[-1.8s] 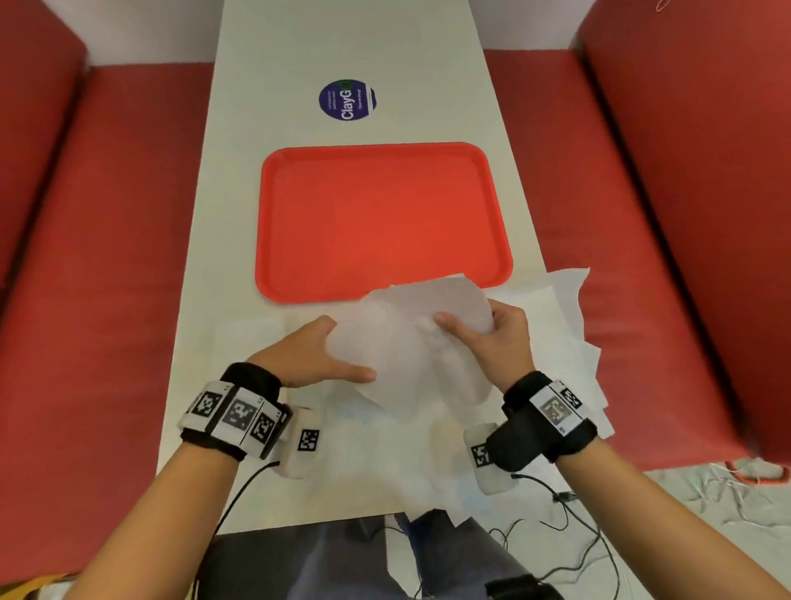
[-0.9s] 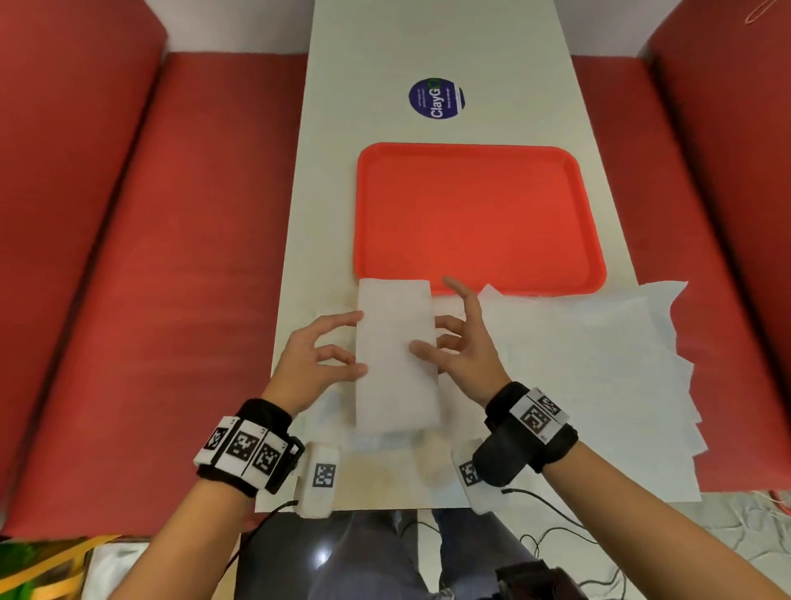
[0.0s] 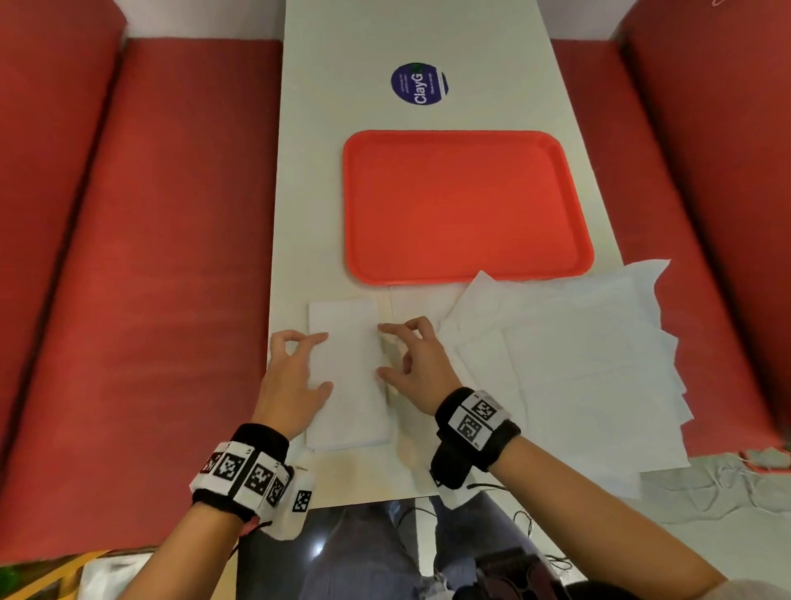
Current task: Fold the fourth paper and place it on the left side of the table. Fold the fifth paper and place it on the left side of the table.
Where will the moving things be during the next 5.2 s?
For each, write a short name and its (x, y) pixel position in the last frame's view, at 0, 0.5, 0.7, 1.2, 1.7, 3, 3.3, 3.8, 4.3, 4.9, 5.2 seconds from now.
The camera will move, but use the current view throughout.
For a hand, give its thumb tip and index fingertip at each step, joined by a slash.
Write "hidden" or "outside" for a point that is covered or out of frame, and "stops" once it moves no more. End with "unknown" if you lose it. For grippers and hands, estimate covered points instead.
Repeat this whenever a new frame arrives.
white paper sheet: hidden (569, 381) (578, 385) (621, 393) (542, 336) (345, 373) (344, 374) (344, 357) stops
white paper sheet: hidden hidden hidden hidden hidden hidden hidden hidden (577, 386) (563, 343) (518, 308)
left hand: (330, 385)/(330, 337) (514, 377)/(518, 357) (530, 371)/(532, 344) (569, 368)/(589, 359) (458, 295)/(468, 303) (326, 381)/(319, 332) (327, 381)/(326, 336) (449, 363)/(454, 346) (548, 368)/(552, 344) (528, 357)/(504, 277) (462, 325)/(460, 319)
right hand: (380, 368)/(381, 326) (605, 370)/(625, 345) (606, 375)/(635, 345) (608, 378)/(626, 295) (560, 315)/(564, 303) (365, 355)/(374, 331) (364, 356)/(374, 324) (536, 365)/(547, 349) (605, 382)/(627, 351) (589, 317)/(598, 318) (557, 282)/(568, 304)

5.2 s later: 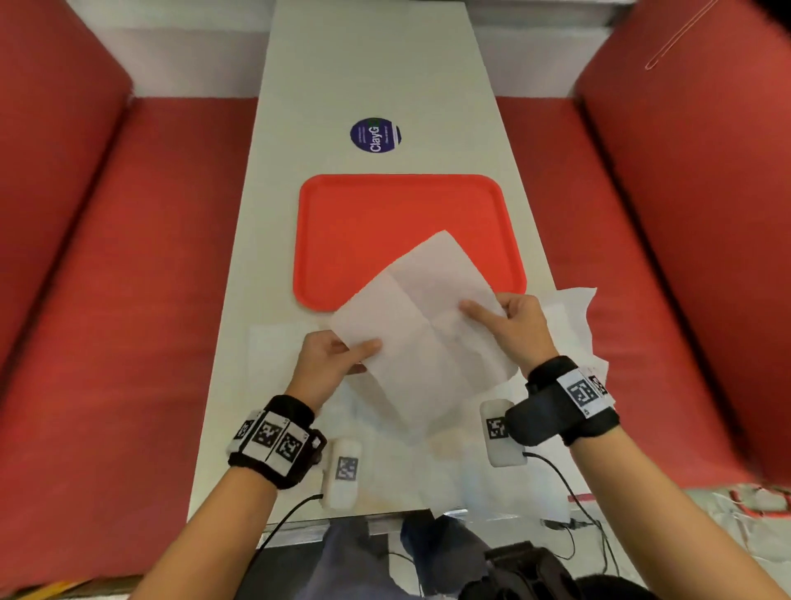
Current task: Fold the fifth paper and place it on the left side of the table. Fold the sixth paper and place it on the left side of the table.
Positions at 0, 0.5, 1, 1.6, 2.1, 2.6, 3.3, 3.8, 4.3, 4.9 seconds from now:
white paper sheet: (426, 327) (374, 362) (283, 395) (280, 391) (278, 378) (278, 378) (278, 378) (278, 378) (278, 378) hidden
white paper sheet: hidden hidden hidden hidden hidden (470, 400) (453, 370) (424, 352) (384, 356) (303, 381)
left hand: (376, 343)/(375, 337) (320, 317)/(362, 332) (265, 397)/(266, 360) (265, 402)/(263, 369) (366, 376)/(368, 363) (437, 394)/(414, 352) (416, 313)/(435, 321) (382, 364)/(381, 364) (382, 366)/(378, 361) (280, 399)/(279, 347)
right hand: (463, 303)/(474, 323) (387, 328)/(379, 335) (313, 376)/(318, 364) (310, 376)/(311, 346) (422, 373)/(432, 352) (503, 389)/(535, 351) (485, 337)/(489, 330) (461, 338)/(463, 352) (393, 346)/(394, 356) (329, 352)/(350, 315)

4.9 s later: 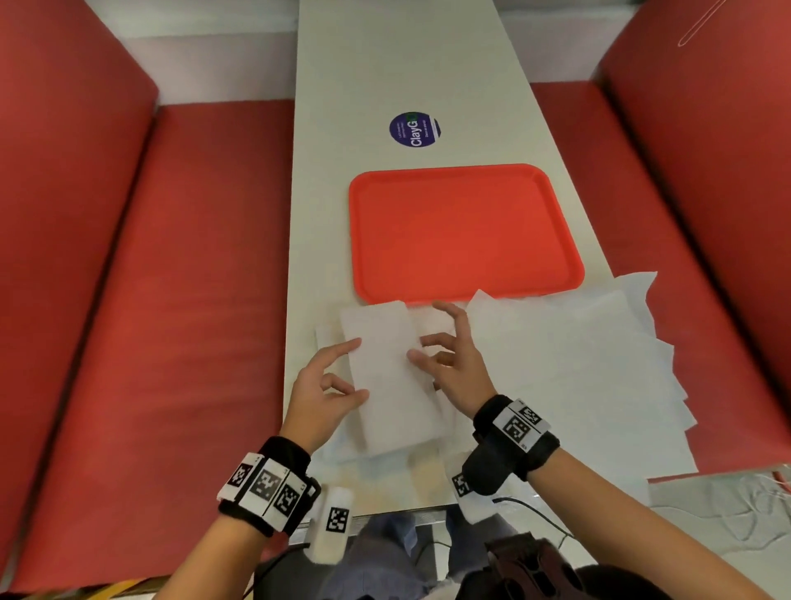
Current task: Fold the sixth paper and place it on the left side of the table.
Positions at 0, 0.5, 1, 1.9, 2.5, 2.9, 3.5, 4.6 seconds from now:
white paper sheet: (392, 376) (358, 390) (351, 373) (351, 373) (351, 373) (351, 373) hidden hidden
white paper sheet: hidden hidden hidden (548, 369) (535, 362) (480, 345) (355, 382) (367, 373)
left hand: (367, 394)/(362, 344) (337, 405)/(339, 356) (420, 366)/(409, 341) (488, 375)/(488, 351) (470, 328)/(477, 325) (461, 345)/(456, 341) (341, 373)/(339, 341) (376, 376)/(378, 359)
right hand: (412, 347)/(429, 310) (374, 397)/(368, 356) (477, 376)/(478, 348) (584, 364)/(593, 333) (565, 342)/(575, 340) (515, 271)/(498, 272) (374, 382)/(370, 337) (443, 386)/(447, 357)

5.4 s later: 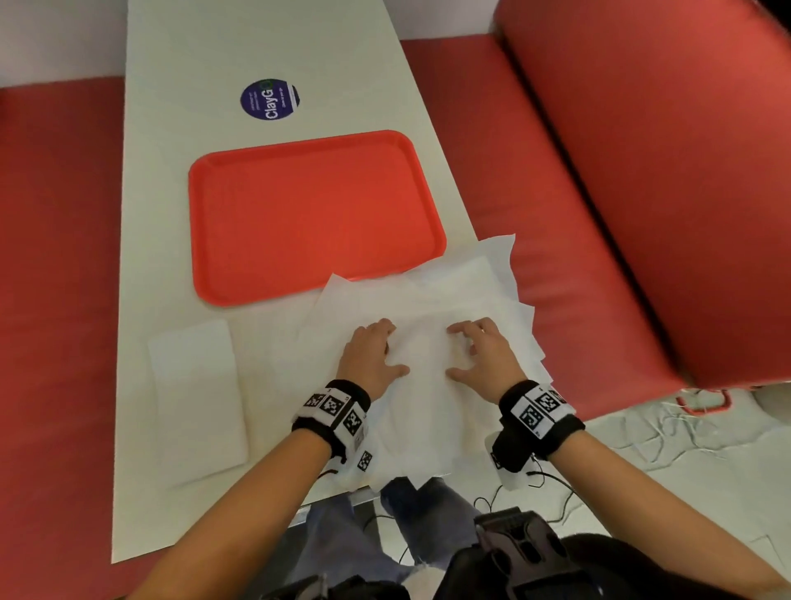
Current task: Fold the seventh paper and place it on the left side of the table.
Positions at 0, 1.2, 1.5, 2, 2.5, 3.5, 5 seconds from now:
white paper sheet: (424, 377) (309, 346) (295, 345) (255, 384) (203, 441) (183, 402) (172, 379)
left hand: (410, 364)/(394, 336) (271, 364)/(271, 350) (233, 347)/(238, 332) (209, 365)/(196, 347) (213, 413)/(212, 417) (171, 390)/(154, 394) (358, 334)/(350, 299)
right hand: (447, 373)/(448, 331) (384, 328)/(382, 317) (386, 322)/(376, 310) (327, 371)/(341, 321) (239, 374)/(252, 321) (226, 382)/(234, 364) (442, 328)/(456, 293)

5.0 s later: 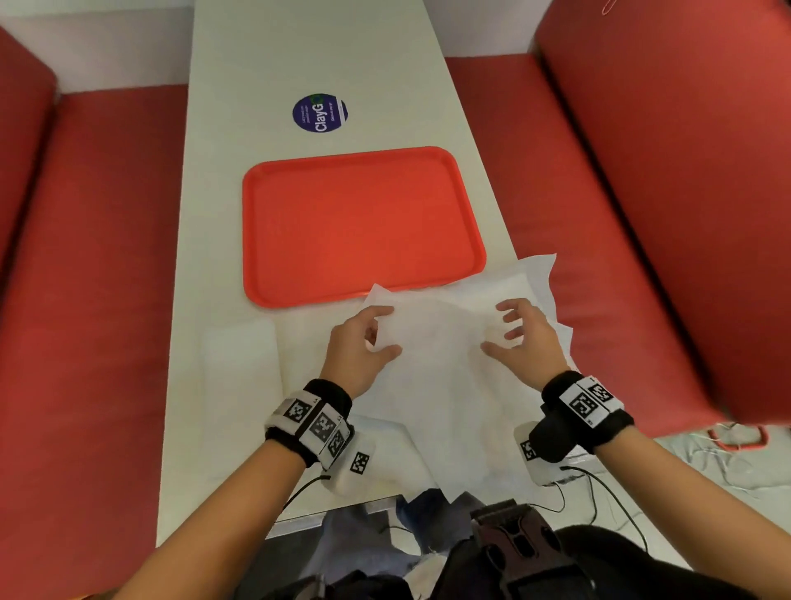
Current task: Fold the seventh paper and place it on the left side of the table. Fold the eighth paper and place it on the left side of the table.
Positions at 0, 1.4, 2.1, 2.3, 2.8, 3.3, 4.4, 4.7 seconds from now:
white paper sheet: (439, 371) (311, 351) (228, 380) (212, 391) (222, 394) (221, 363) stops
white paper sheet: hidden hidden hidden hidden hidden hidden (486, 362) (414, 312)
left hand: (401, 344)/(394, 309) (219, 300)/(319, 318) (226, 383)/(217, 346) (213, 395)/(204, 352) (225, 405)/(222, 361) (284, 371)/(288, 348) (455, 333)/(449, 330) (363, 277)/(354, 252)
right hand: (482, 344)/(497, 310) (353, 317)/(354, 325) (272, 356)/(279, 361) (254, 369)/(269, 373) (261, 377)/(277, 369) (363, 356)/(379, 337) (503, 344)/(535, 283) (462, 311)/(489, 255)

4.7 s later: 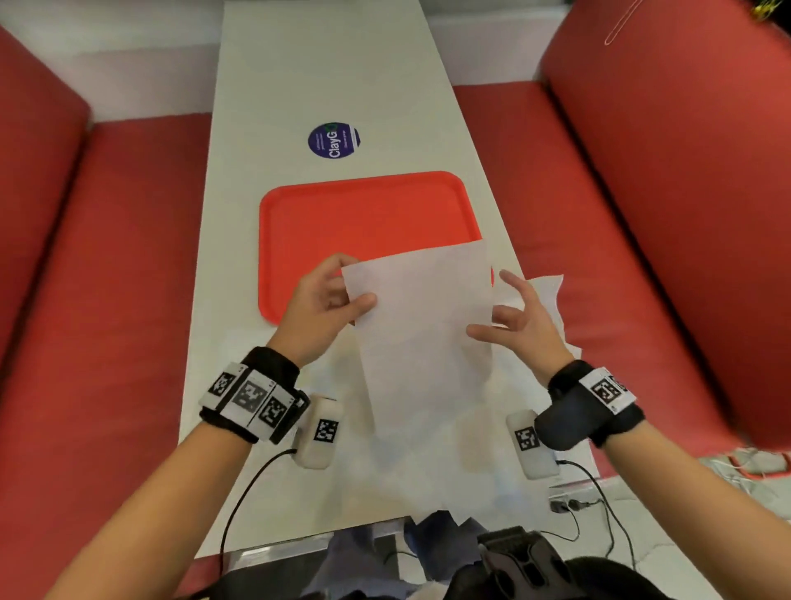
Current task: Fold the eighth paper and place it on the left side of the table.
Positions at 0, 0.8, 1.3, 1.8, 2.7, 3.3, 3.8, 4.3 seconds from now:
white paper sheet: (423, 332) (349, 352) (325, 365) (229, 406) (250, 384) stops
white paper sheet: hidden hidden hidden hidden hidden (466, 401) (451, 372) (393, 354)
left hand: (374, 297)/(366, 274) (307, 351)/(321, 338) (297, 381)/(297, 350) (217, 405)/(213, 369) (346, 388)/(353, 375) (439, 410)/(422, 371) (418, 352)/(413, 350) (364, 351)/(356, 329)
right hand: (470, 331)/(497, 276) (392, 323)/(391, 323) (362, 317)/(349, 354) (268, 373)/(277, 376) (400, 367)/(411, 360) (494, 409)/(518, 361) (486, 369)/(489, 329) (439, 330)/(437, 324)

